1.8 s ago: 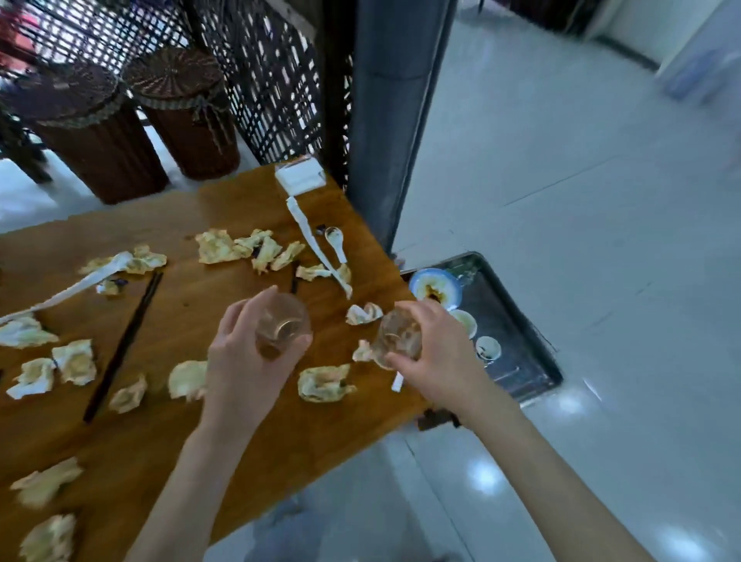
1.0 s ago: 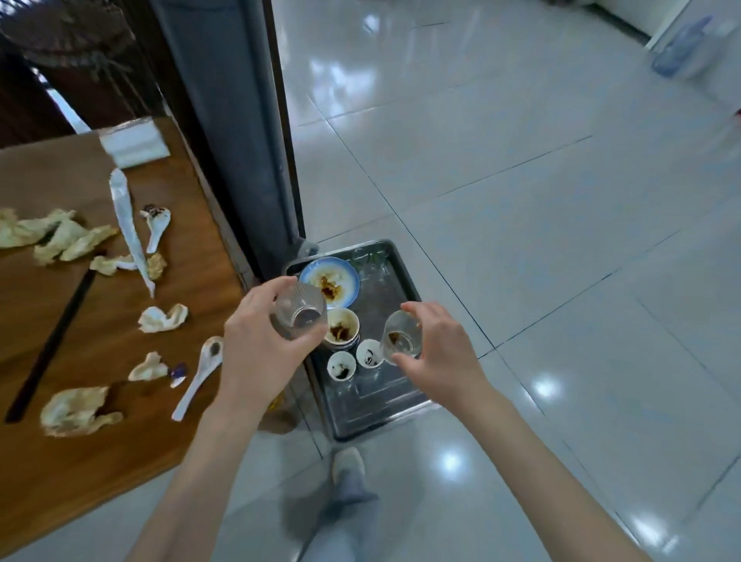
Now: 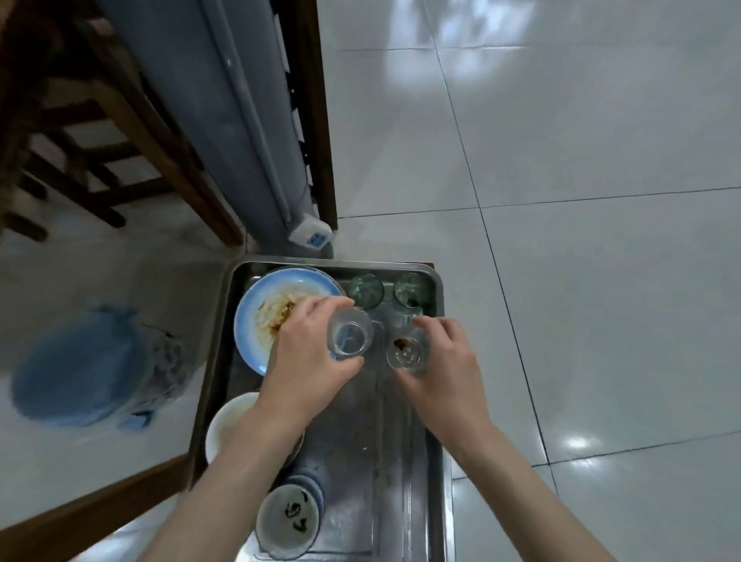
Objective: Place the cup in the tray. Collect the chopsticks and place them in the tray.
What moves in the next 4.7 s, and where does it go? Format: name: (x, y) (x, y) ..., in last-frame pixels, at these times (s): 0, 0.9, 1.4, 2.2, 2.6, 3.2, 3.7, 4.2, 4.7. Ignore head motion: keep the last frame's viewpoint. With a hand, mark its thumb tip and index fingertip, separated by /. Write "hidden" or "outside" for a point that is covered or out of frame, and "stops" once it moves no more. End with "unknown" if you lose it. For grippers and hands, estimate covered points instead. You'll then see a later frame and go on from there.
clear glass cup: (350, 333) (370, 332) (371, 332) (370, 333) (368, 332) (368, 332) hidden hidden hidden
left hand: (358, 359)/(351, 306) (379, 352)/(362, 297) (379, 353)/(361, 294) (375, 354)/(357, 296) (358, 361)/(338, 298) (159, 544)/(120, 363) unknown
right hand: (395, 365)/(406, 318) (399, 350)/(414, 294) (398, 348)/(411, 298) (406, 357)/(408, 299) (401, 363)/(412, 300) (298, 493)/(331, 349) unknown

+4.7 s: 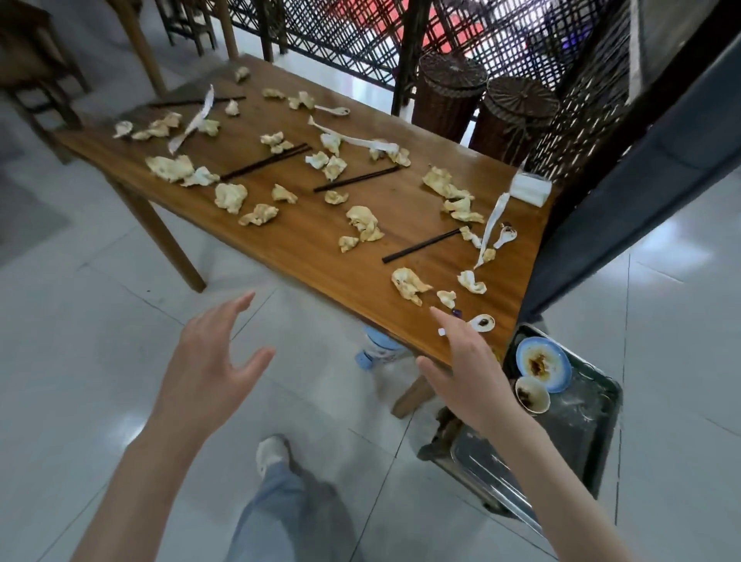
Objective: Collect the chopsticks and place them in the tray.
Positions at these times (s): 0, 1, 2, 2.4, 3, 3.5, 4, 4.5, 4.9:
pair of black chopsticks: (264, 162) (264, 162) (264, 162) (264, 163) (263, 163) (260, 115) (226, 102) (226, 109) (229, 116)
left hand: (271, 351)/(255, 293) (152, 127)/(151, 109) (200, 109)/(209, 99) (209, 112)/(216, 103) (206, 112)/(214, 104) (200, 97)/(208, 89) (192, 96)/(198, 94) (195, 102)/(195, 100) (190, 99)/(187, 100)
right hand: (415, 351)/(430, 298) (231, 145)/(243, 124) (259, 145)/(268, 149) (269, 155)/(278, 159) (274, 157)/(271, 158) (265, 108)/(271, 112) (232, 91)/(232, 97) (233, 98)/(234, 105) (236, 101)/(242, 110)

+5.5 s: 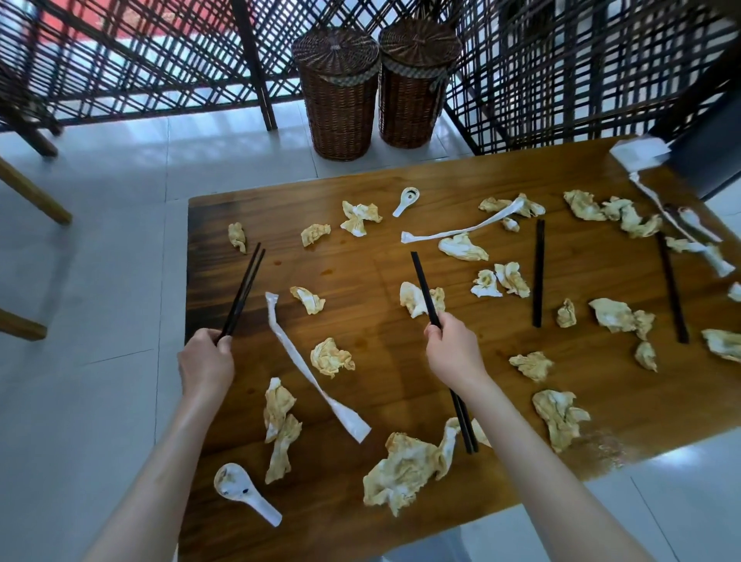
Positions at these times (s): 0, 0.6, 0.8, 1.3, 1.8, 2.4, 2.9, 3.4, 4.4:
pair of black chopsticks: (443, 352) (575, 359) (617, 350) (686, 332) (689, 308) (695, 291) (694, 290) (689, 285) (667, 283)
pair of black chopsticks: (228, 328) (398, 315) (486, 319) (564, 294) (539, 277) stops
pair of black chopsticks: (673, 287) (673, 287) (673, 287) (673, 287) (673, 287) (670, 292) (664, 294) (661, 296) (656, 294)
left hand: (227, 336)/(219, 333) (394, 327)/(386, 318) (482, 327)/(476, 320) (557, 299)/(557, 301) (537, 281)/(526, 268) (535, 284)/(520, 267) (541, 286)/(523, 276) stops
right hand: (432, 322)/(424, 325) (570, 322)/(564, 316) (615, 317)/(605, 310) (680, 300)/(668, 295) (684, 280)/(673, 280) (686, 264)/(678, 262) (687, 264)/(680, 264) (681, 259)/(675, 264) (660, 256)/(662, 262)

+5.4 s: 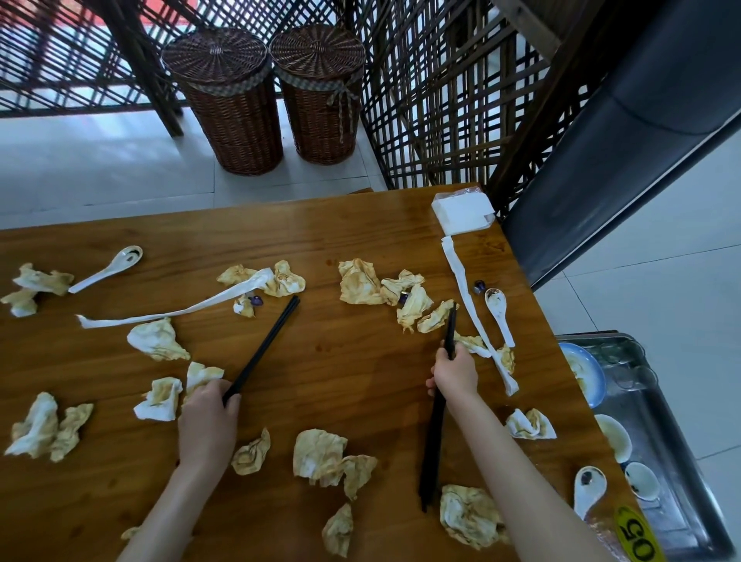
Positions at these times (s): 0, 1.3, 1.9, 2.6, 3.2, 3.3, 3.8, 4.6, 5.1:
pair of black chopsticks: (440, 403) (482, 443) outside outside (731, 471) (712, 466) (677, 466) (672, 470) (675, 474)
pair of black chopsticks: (235, 387) (450, 477) outside outside (726, 473) (708, 467) (674, 466) (668, 471) (672, 474)
pair of black chopsticks: (235, 387) (447, 477) outside outside (726, 473) (708, 467) (674, 466) (669, 470) (672, 474)
pair of black chopsticks: (438, 408) (466, 432) (598, 560) outside (724, 469) (707, 465) (676, 466) (673, 470) (677, 473)
left hand: (235, 396)/(230, 386) (444, 443)/(444, 445) outside/(558, 557) outside (696, 469)/(694, 457) (681, 465)/(677, 453) (635, 451)/(631, 439) (630, 450)/(626, 437) (631, 452)/(621, 439)
right hand: (443, 349)/(445, 342) (467, 341)/(445, 342) (612, 454)/(604, 459) outside (703, 429)/(705, 430) (686, 426)/(687, 426) (647, 435)/(651, 436) (654, 437)/(657, 437) (653, 444)/(661, 437)

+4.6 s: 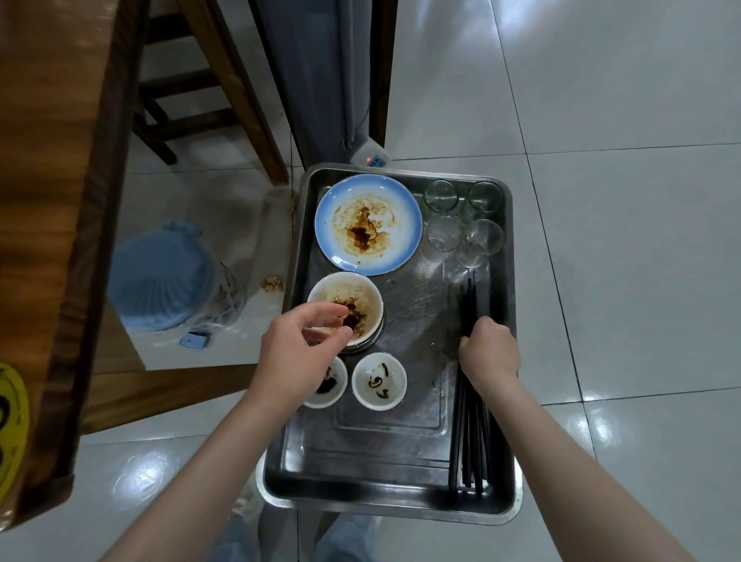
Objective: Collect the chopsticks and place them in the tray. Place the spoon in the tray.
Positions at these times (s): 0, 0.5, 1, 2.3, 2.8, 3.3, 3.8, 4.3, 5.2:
right hand: (475, 336)/(483, 337) (470, 345)/(488, 338) (457, 324)/(483, 314) unknown

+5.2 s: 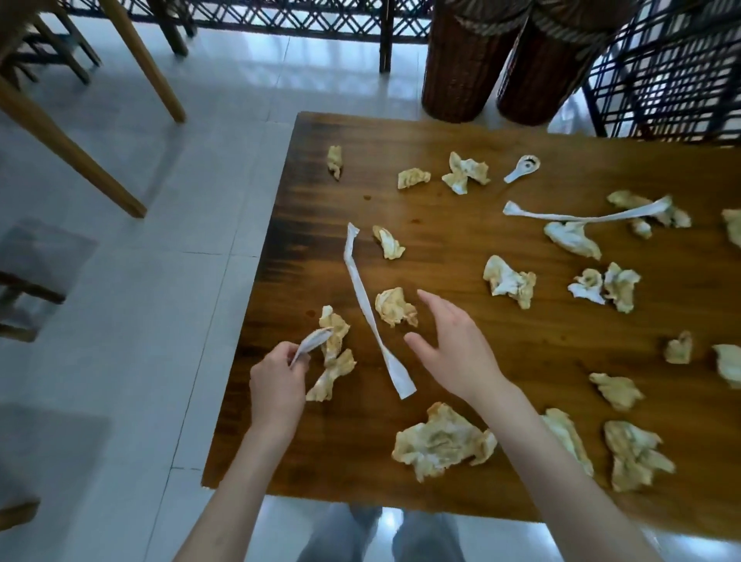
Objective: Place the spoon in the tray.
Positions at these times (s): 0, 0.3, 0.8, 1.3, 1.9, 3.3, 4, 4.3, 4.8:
white ceramic spoon: (309, 345) (401, 241) (509, 164) (509, 173) (557, 207) outside outside outside outside
white ceramic spoon: (522, 168) (522, 168) (522, 168) (527, 166) (588, 201) outside outside outside outside
left hand: (307, 352)/(307, 349) (401, 240)/(405, 256) (515, 155)/(505, 181) (522, 174)/(501, 175) (580, 205)/(566, 223) outside outside outside outside
right hand: (404, 329)/(418, 282) (483, 276)/(503, 235) (573, 223)/(588, 195) (595, 217)/(614, 192) (666, 255)/(686, 230) outside outside outside outside

